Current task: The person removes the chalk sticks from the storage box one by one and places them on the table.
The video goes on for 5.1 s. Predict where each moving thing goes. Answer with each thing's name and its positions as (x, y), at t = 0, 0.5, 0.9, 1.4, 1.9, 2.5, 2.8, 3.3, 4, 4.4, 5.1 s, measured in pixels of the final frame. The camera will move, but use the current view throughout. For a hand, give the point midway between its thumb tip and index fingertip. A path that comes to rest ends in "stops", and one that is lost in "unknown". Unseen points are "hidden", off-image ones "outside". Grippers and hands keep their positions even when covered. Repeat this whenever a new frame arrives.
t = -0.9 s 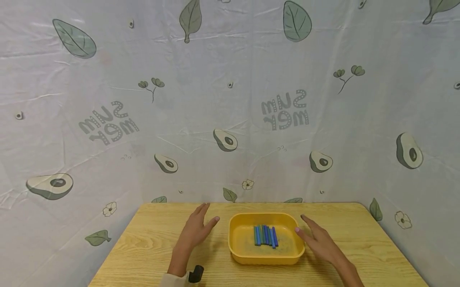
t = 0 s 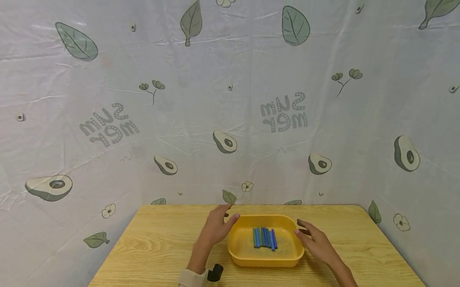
teal green chalk stick: (254, 238) (254, 238) (254, 238) (254, 238) (254, 238) (254, 238) (255, 238) (255, 239) (253, 232) (248, 225) (229, 218)
left hand: (240, 210) (250, 214) (255, 217) (259, 222) (261, 225) (261, 231) (261, 235) (259, 236) (258, 229) (254, 221) (234, 214)

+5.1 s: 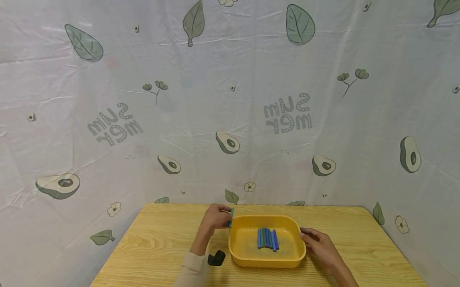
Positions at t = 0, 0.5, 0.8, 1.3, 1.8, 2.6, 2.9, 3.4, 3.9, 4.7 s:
teal green chalk stick: (231, 218) (221, 221) (214, 225) (210, 232) (209, 237) stops
left hand: (237, 214) (226, 217) (219, 221) (213, 228) (212, 233) (212, 233) (214, 230) (227, 217) (245, 213) (260, 224)

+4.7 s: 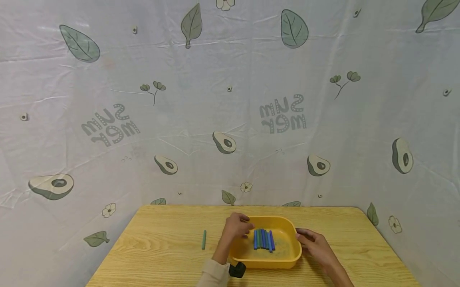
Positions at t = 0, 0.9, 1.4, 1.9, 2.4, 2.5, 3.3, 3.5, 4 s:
light blue chalk stick: (255, 239) (255, 239) (256, 239) (256, 240) (254, 231) (252, 230) (228, 220) (222, 222) (210, 226)
left hand: (256, 223) (261, 234) (260, 236) (260, 237) (259, 228) (257, 226) (233, 218) (227, 219) (214, 223)

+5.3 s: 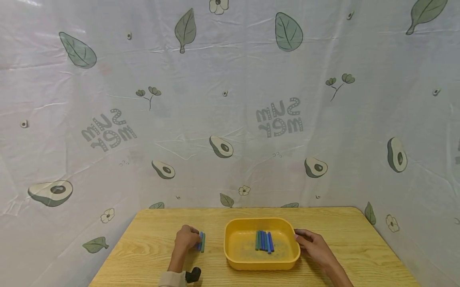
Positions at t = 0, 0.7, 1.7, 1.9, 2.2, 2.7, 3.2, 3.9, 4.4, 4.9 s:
left hand: (203, 237) (206, 229) (234, 219) (240, 219) (248, 221) (257, 225) (261, 229) (262, 236) stops

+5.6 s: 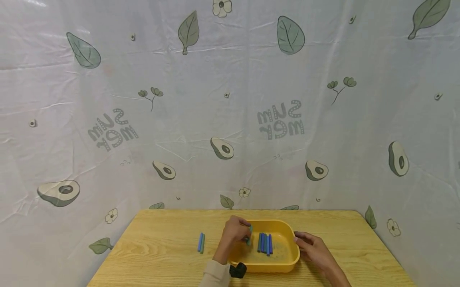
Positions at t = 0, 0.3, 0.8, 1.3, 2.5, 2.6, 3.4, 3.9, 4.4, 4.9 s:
sea green chalk stick: (249, 235) (245, 231) (233, 228) (222, 227) (200, 236) (199, 237) (198, 242) stops
left hand: (255, 230) (252, 227) (239, 222) (227, 223) (204, 231) (203, 232) (202, 236) (202, 235) (207, 225) (216, 217)

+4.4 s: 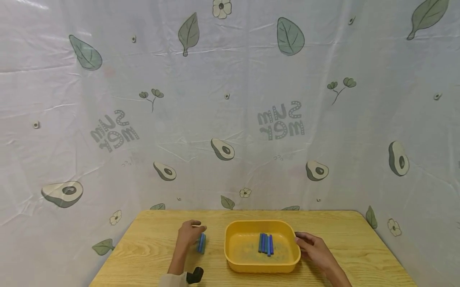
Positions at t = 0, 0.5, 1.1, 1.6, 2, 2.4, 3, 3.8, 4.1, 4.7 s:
left hand: (207, 225) (217, 217) (234, 214) (247, 215) (256, 221) (260, 225) (266, 235) (266, 239) (265, 240) (259, 238)

